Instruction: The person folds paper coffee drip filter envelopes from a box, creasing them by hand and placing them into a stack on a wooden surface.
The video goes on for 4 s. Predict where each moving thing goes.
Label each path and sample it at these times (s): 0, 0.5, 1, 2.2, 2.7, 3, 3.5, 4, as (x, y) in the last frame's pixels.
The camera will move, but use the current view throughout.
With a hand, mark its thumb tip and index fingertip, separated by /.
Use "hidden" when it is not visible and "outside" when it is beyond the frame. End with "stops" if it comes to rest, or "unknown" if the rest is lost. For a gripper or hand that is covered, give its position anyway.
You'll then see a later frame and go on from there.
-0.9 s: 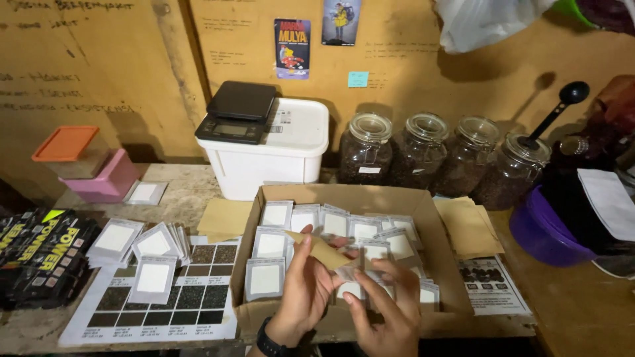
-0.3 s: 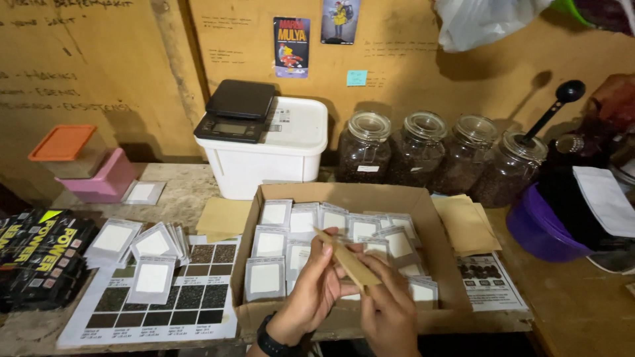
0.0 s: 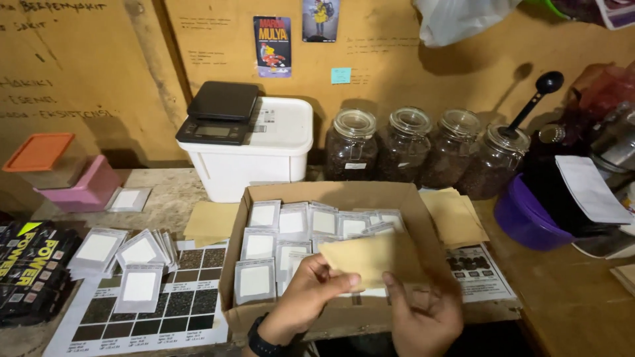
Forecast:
tan kraft paper envelope: (371, 261) (375, 272) (368, 265) (358, 292) (369, 277) (368, 275) (383, 268) (383, 279)
left hand: (358, 282)/(361, 268) (375, 307)/(375, 260) (368, 289)/(371, 273) (357, 269)/(360, 289) (362, 280)/(368, 284) (358, 268)/(353, 293) (369, 283)/(375, 285) (366, 280)/(361, 299)
right hand: (388, 276)/(398, 304) (388, 272)/(403, 280) (370, 283)/(374, 270) (367, 289)/(362, 311) (373, 290)/(358, 294) (367, 293)/(357, 298) (380, 288)/(369, 296) (385, 300)/(370, 301)

